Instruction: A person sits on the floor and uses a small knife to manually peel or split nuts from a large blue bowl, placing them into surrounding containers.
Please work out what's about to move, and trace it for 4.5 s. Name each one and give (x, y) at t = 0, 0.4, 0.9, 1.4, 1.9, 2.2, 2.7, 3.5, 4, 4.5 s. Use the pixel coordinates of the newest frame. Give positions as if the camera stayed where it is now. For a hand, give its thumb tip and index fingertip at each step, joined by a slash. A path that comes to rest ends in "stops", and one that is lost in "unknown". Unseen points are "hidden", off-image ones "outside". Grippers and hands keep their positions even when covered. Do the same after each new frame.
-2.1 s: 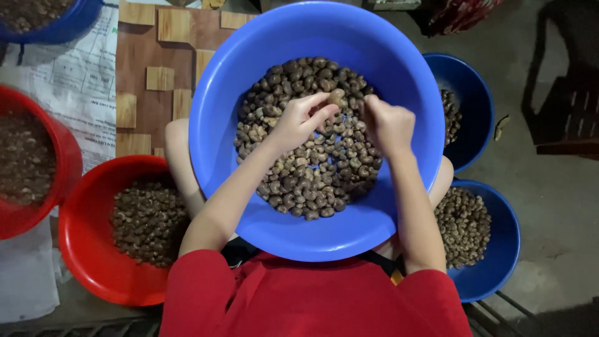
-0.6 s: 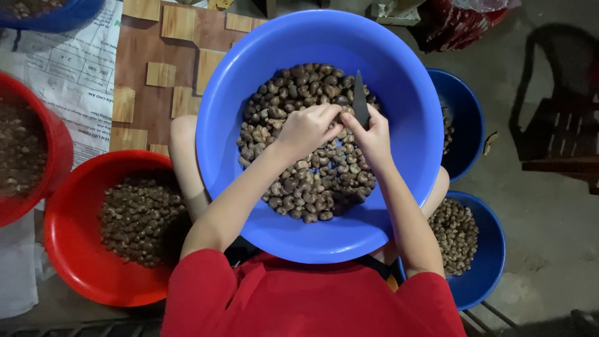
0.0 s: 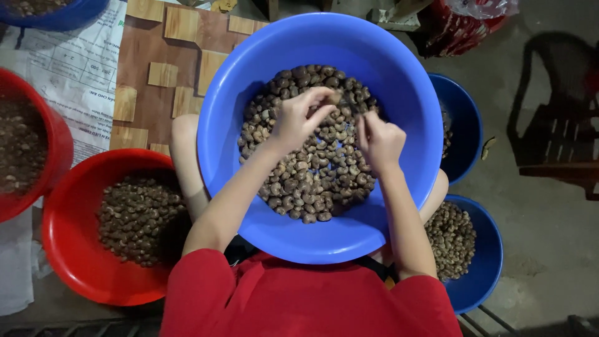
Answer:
small dark knife: (356, 107) (359, 108) (367, 102) (355, 107) (365, 108) (372, 105) (488, 105) (465, 92) (431, 74) (397, 74)
brown cashew nut: (334, 96) (334, 98) (351, 119) (340, 115) (341, 117) (351, 121) hidden hidden hidden hidden
left hand: (335, 106)/(335, 91) (330, 105)/(331, 91) (352, 129)/(354, 114) (343, 123)/(336, 120) (341, 125)/(330, 120) (354, 131)/(349, 118) (292, 212)/(310, 208) (306, 104)/(308, 89) (345, 129)/(351, 122) (367, 129)/(360, 123)
right hand: (357, 116)/(362, 127) (362, 118)/(367, 131) (360, 116)/(354, 122) (358, 116)/(360, 119) (365, 114)/(368, 122) (356, 116)/(366, 114) (471, 100)/(492, 100) (454, 96)/(462, 99) (421, 79)/(429, 82) (390, 84)/(396, 85)

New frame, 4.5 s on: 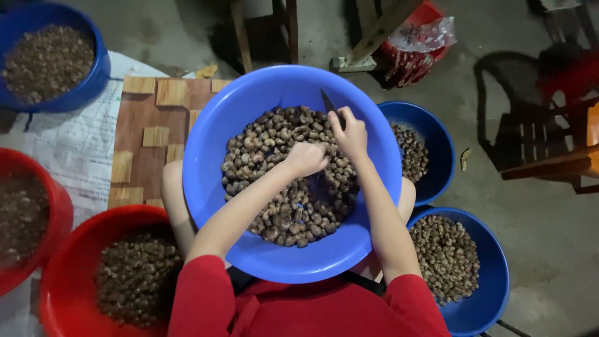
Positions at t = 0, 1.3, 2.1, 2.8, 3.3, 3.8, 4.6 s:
small dark knife: (332, 109) (313, 136) (315, 120) (303, 135) (302, 134) (307, 124) (303, 131)
brown cashew nut: hidden (288, 131) (305, 136) (289, 133) (286, 132) (301, 143) (291, 133)
left hand: (324, 158)/(318, 155) (289, 132)/(283, 130) (301, 145)/(300, 131) (286, 131)/(290, 127) (284, 135)/(285, 127) (297, 147)/(299, 136) (293, 135)/(294, 136)
right hand: (328, 117)/(335, 118) (318, 141)/(322, 141) (308, 133)/(308, 133) (313, 137)/(315, 140) (314, 139)/(316, 139) (304, 137)/(303, 138) (308, 139)/(313, 144)

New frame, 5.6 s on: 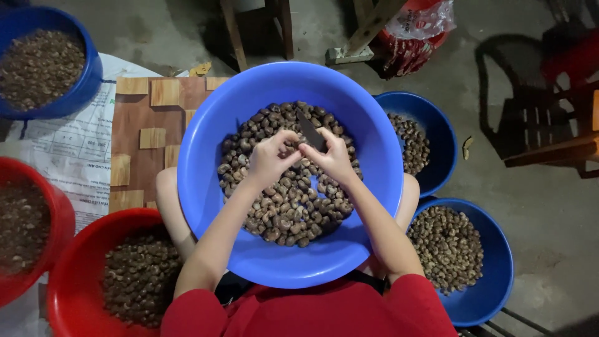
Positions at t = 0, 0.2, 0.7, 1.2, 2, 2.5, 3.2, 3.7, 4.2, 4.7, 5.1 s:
small dark knife: (311, 132) (316, 129) (306, 131) (359, 117) (346, 114) (317, 123) (312, 130) (319, 125) (333, 119) (326, 127) (327, 127)
brown cashew nut: (299, 144) (303, 139) (289, 130) hidden hidden hidden hidden hidden hidden hidden hidden
brown cashew nut: hidden hidden hidden hidden hidden (299, 116) (295, 126) (293, 125) (319, 138) (301, 125) (307, 141)
left hand: (302, 151)/(298, 140) (302, 147)/(302, 135) (289, 136)/(286, 126) (300, 143)/(298, 130) (286, 147)/(290, 136) (298, 119)/(298, 116) (295, 128)/(292, 119) (295, 128)/(292, 122) (306, 138)/(315, 141) (297, 133)/(306, 135) (302, 147)/(307, 144)
right hand: (300, 146)/(307, 143) (305, 142)/(309, 137) (316, 138)/(321, 143) (338, 120)/(347, 122) (342, 118)/(351, 117) (325, 136)/(326, 133) (323, 139)/(325, 141) (326, 136)/(331, 138) (325, 132)/(322, 137) (331, 135)/(331, 139) (331, 136)/(335, 143)

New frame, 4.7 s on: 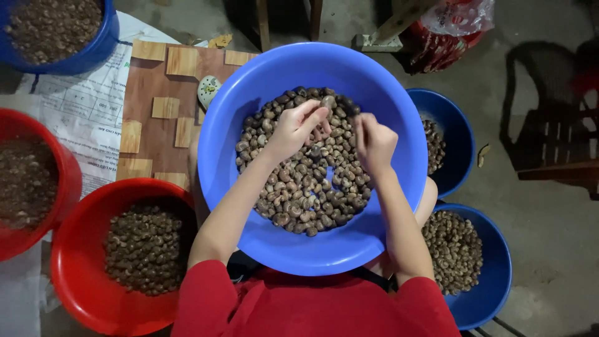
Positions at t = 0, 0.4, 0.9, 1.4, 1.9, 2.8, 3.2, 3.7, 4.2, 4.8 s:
small dark knife: (351, 109) (352, 109) (355, 108) (344, 110) (351, 114) (471, 100) (425, 87) (353, 116) (351, 109) (345, 110)
brown cashew nut: (328, 103) (333, 120) (342, 123) (328, 113) (329, 113) hidden hidden hidden hidden hidden
brown cashew nut: hidden hidden hidden hidden hidden hidden hidden (340, 124) (337, 129) (321, 115)
left hand: (324, 111)/(331, 114) (328, 126)/(332, 124) (341, 131)/(342, 118) (327, 119)/(326, 116) (328, 119)/(330, 114) (336, 147)/(344, 136) (355, 147)/(360, 133) (342, 130)/(347, 123) (332, 129)/(339, 134) (319, 123)/(323, 122)
right hand: (355, 118)/(354, 122) (355, 119)/(357, 127) (349, 123)/(345, 126) (352, 117)/(355, 122) (356, 120)/(359, 125) (450, 96)/(483, 96) (410, 97)/(423, 93) (346, 123)/(349, 124) (339, 123)/(340, 121) (353, 123)/(353, 127)

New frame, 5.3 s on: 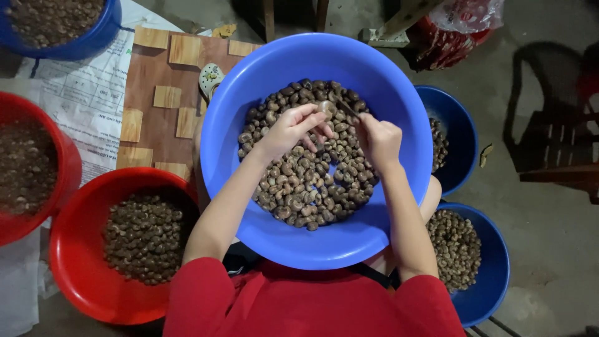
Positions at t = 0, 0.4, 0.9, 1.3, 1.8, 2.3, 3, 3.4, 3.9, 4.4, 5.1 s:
small dark knife: (349, 109) (346, 112) (346, 115) (337, 114) (336, 116) (346, 101) (341, 111) (336, 110) (392, 102) (412, 86) (336, 103)
brown cashew nut: (327, 109) (330, 121) (329, 128) (326, 110) (327, 110) (336, 118) (324, 107) (324, 104) hidden hidden hidden
left hand: (322, 115)/(329, 120) (330, 130)/(333, 126) (331, 138)/(328, 123) (323, 113)/(324, 110) (322, 112)/(323, 105) (333, 126)/(333, 113) (319, 110)/(320, 104) (317, 106)/(324, 100) (332, 121)/(336, 113) (316, 146)/(316, 138) (318, 102)/(320, 100)
right hand: (355, 121)/(355, 121) (351, 121)/(354, 124) (334, 127)/(339, 119) (347, 122)/(345, 118) (349, 125)/(350, 122) (339, 114)/(334, 110) (350, 122)/(349, 119) (345, 119)/(344, 118) (373, 104)/(378, 101) (397, 94)/(410, 92) (341, 116)/(342, 116)

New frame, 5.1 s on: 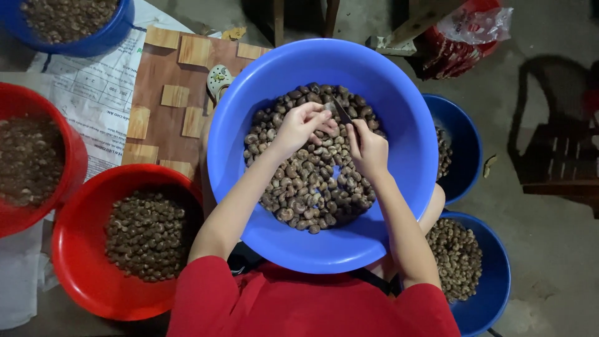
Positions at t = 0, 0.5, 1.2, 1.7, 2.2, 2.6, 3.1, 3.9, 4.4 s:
small dark knife: (343, 114) (344, 114) (359, 106) (357, 108) (347, 111) (355, 111) (358, 111) (356, 114) (362, 113)
brown cashew nut: (328, 109) (327, 110) (345, 126) (342, 117) (332, 108) (341, 123) (348, 118) (336, 115) (348, 125)
left hand: (327, 112)/(328, 111) (330, 117)/(328, 115) (341, 134)/(344, 121) (340, 124)/(339, 110) (332, 115)/(330, 101) (340, 133)/(341, 117) (343, 123)/(347, 111) (334, 118)/(336, 114) (343, 128)/(346, 123)

